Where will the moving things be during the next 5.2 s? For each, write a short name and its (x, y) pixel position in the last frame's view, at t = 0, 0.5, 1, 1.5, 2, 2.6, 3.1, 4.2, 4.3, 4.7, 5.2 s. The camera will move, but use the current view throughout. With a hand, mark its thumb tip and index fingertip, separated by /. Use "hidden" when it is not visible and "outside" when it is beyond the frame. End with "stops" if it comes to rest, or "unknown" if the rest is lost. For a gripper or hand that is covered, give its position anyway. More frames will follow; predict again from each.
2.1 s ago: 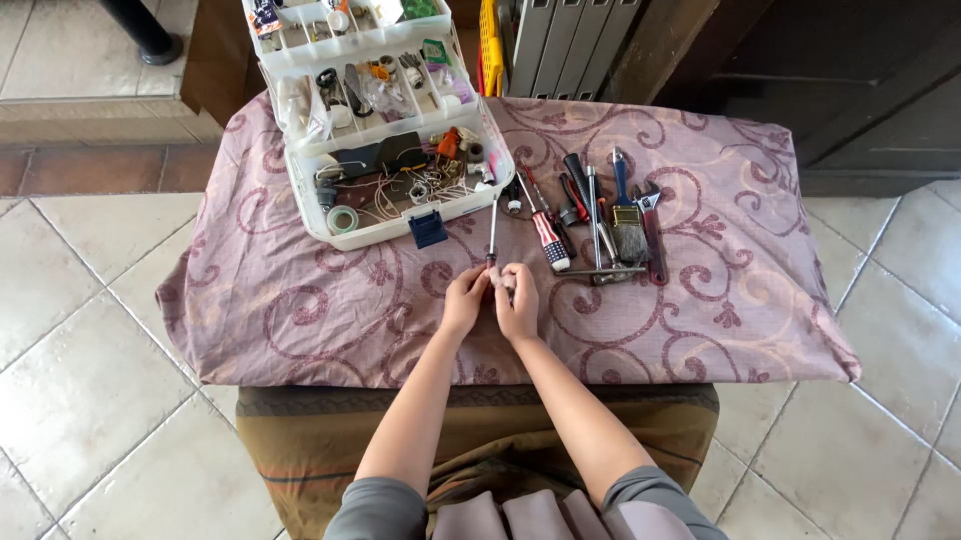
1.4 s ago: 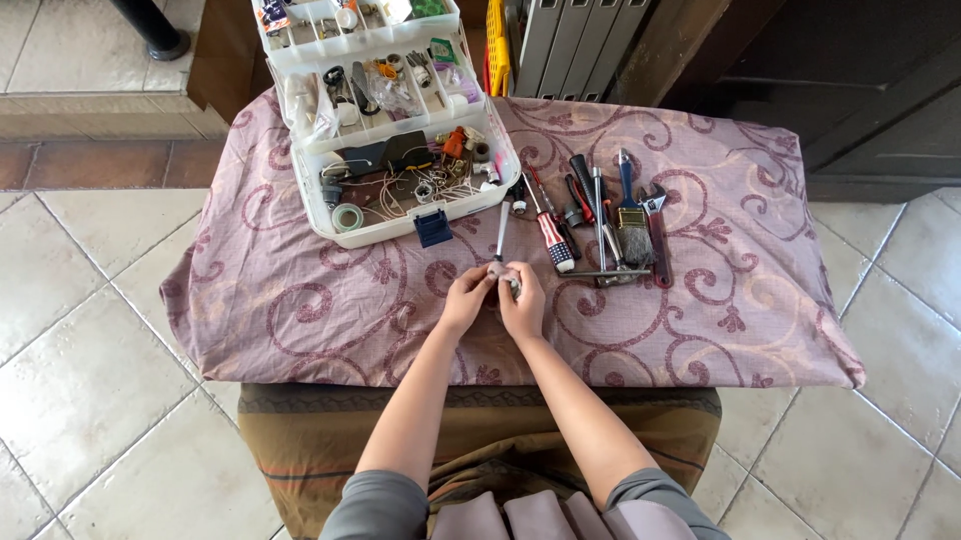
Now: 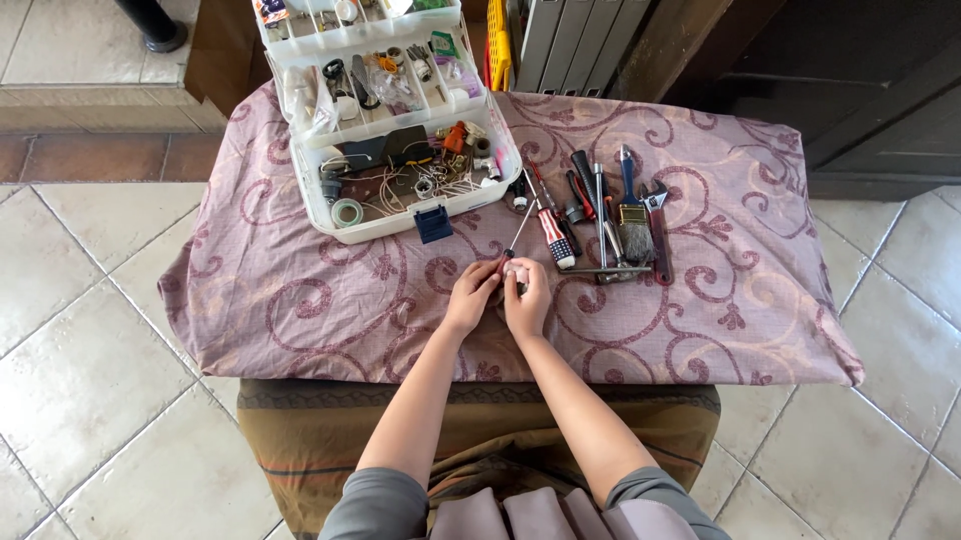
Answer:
red-handled screwdriver: (510, 249) (499, 248) (505, 251) (498, 246) (497, 246) (500, 248) (508, 246) (494, 243) (491, 242) (502, 251) (504, 251)
small crumpled pinkish wipe: (517, 273) (502, 283) (516, 271) (505, 281) (503, 286) (508, 273) (507, 277) (504, 283) (500, 287) (510, 271) (513, 269)
right hand: (510, 271)/(515, 261) (493, 284)/(499, 270) (513, 269)/(519, 251) (496, 279)/(501, 270) (494, 283)/(499, 279) (502, 269)/(509, 265) (499, 273)/(502, 271) (497, 282)/(503, 277) (494, 287)/(498, 280) (505, 270)/(512, 264) (506, 269)/(513, 263)

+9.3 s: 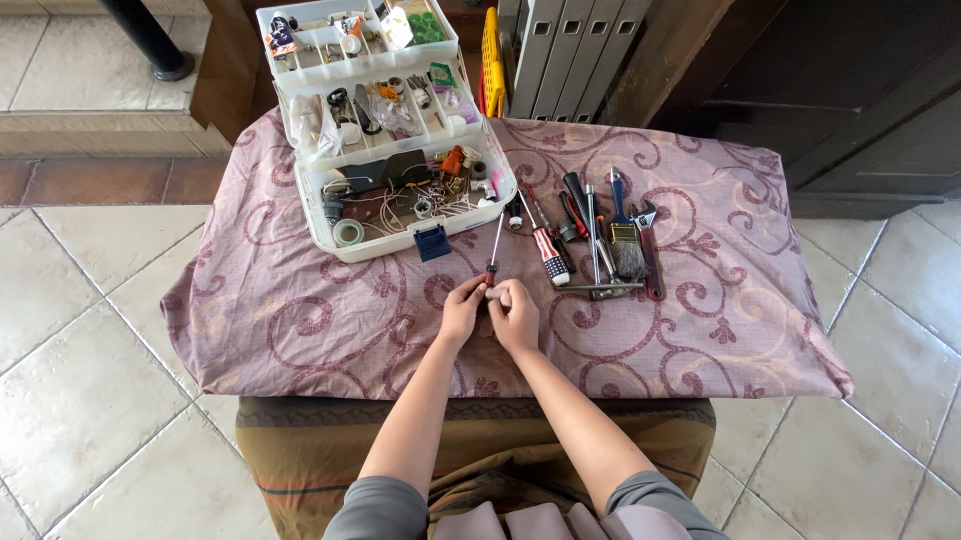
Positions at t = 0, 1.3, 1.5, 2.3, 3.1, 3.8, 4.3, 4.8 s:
right hand: (493, 295)/(497, 290) (504, 286)/(510, 277) (503, 285)/(509, 281) (493, 293)/(505, 297) (494, 296)/(504, 296) (505, 280)/(511, 278) (509, 283)/(514, 275) (512, 286)/(518, 287)

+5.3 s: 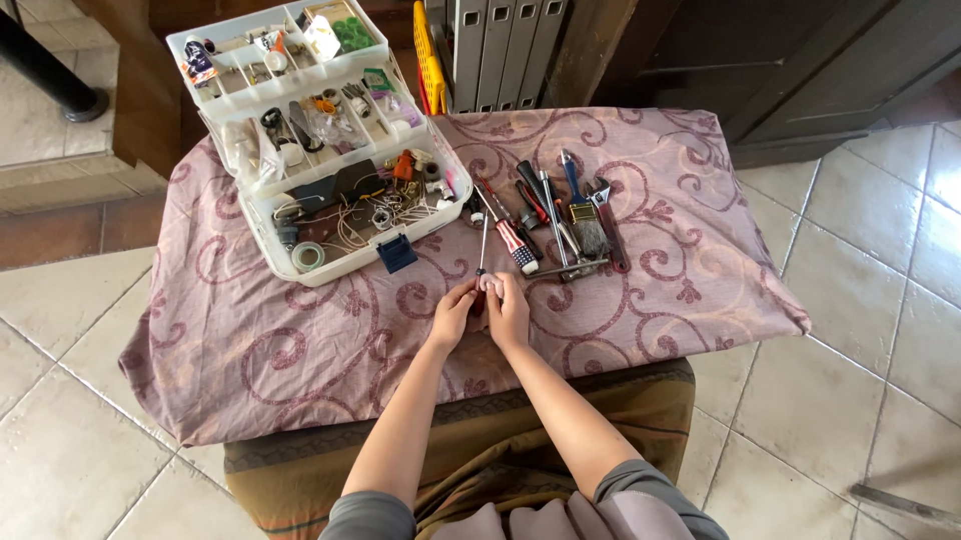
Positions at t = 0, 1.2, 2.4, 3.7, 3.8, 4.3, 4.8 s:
small crumpled pinkish wipe: (493, 283) (496, 285) (486, 280) (488, 290) (489, 286) (487, 283) (483, 303)
right hand: (490, 283)/(493, 277) (492, 287)/(499, 286) (487, 281)/(491, 271) (485, 291)/(491, 283) (485, 288)/(491, 276) (484, 287)/(490, 276) (480, 306)/(487, 300)

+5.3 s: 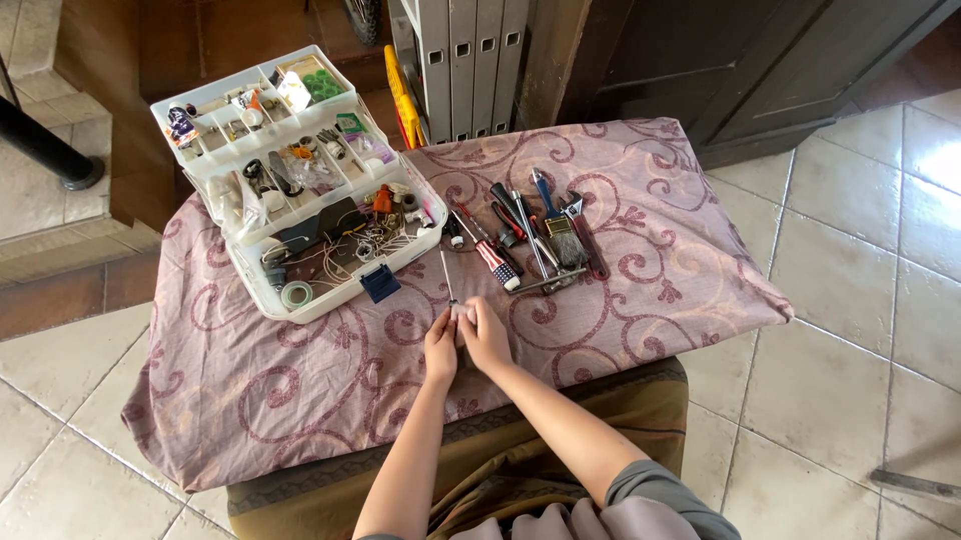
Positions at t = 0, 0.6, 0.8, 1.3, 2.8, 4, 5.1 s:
red-handled screwdriver: (452, 297) (455, 299) (457, 299) (470, 299) (470, 298) (479, 301) (468, 300)
small crumpled pinkish wipe: (464, 312) (470, 324) (471, 306) (483, 305) (484, 314) (492, 318) (485, 323)
left hand: (451, 317)/(453, 306) (453, 318)/(458, 306) (453, 317)/(458, 305) (465, 320)/(465, 305) (467, 315)/(473, 306) (474, 315)/(477, 304) (464, 314)/(472, 303)
right hand: (460, 314)/(469, 306) (466, 327)/(472, 319) (468, 307)/(474, 298) (481, 308)/(487, 300) (482, 316)/(488, 307) (489, 319)/(497, 314) (483, 322)/(493, 325)

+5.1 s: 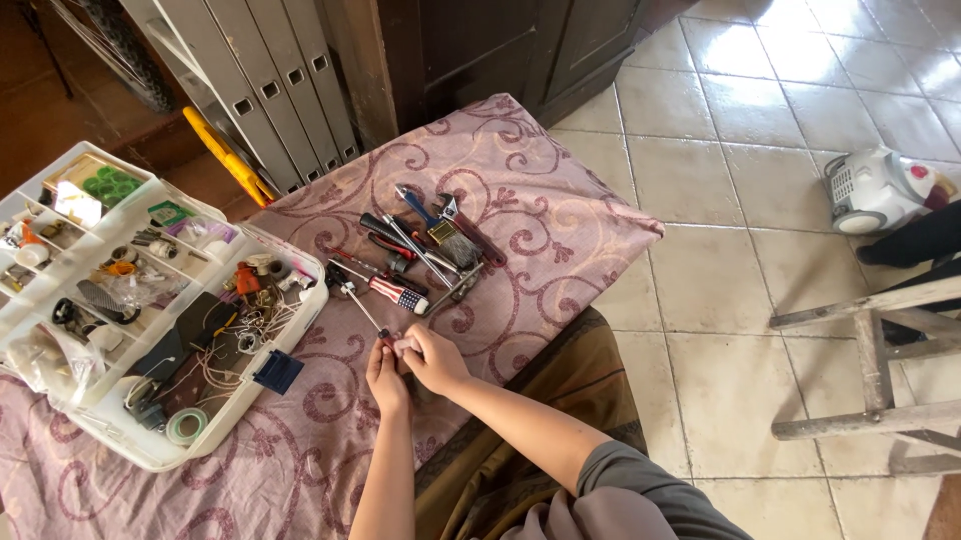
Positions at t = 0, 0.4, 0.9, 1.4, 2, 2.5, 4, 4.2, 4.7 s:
small crumpled pinkish wipe: (405, 347) (401, 333) (399, 334) (401, 333) (398, 328) (397, 332) (390, 353) (396, 331) (402, 339)
left hand: (384, 346)/(387, 331) (394, 344)/(395, 330) (391, 344)/(390, 329) (392, 347)/(393, 333) (390, 345)/(392, 331) (387, 344)/(389, 331) (369, 348)/(365, 333) (380, 346)/(380, 336) (368, 358)/(363, 349)
right hand: (403, 347)/(414, 344) (401, 337)/(403, 333) (397, 336)/(399, 331) (400, 334)/(403, 325) (398, 329)/(400, 318) (395, 333)/(398, 322) (385, 357)/(392, 351) (392, 331)/(396, 323) (395, 334)/(397, 321)

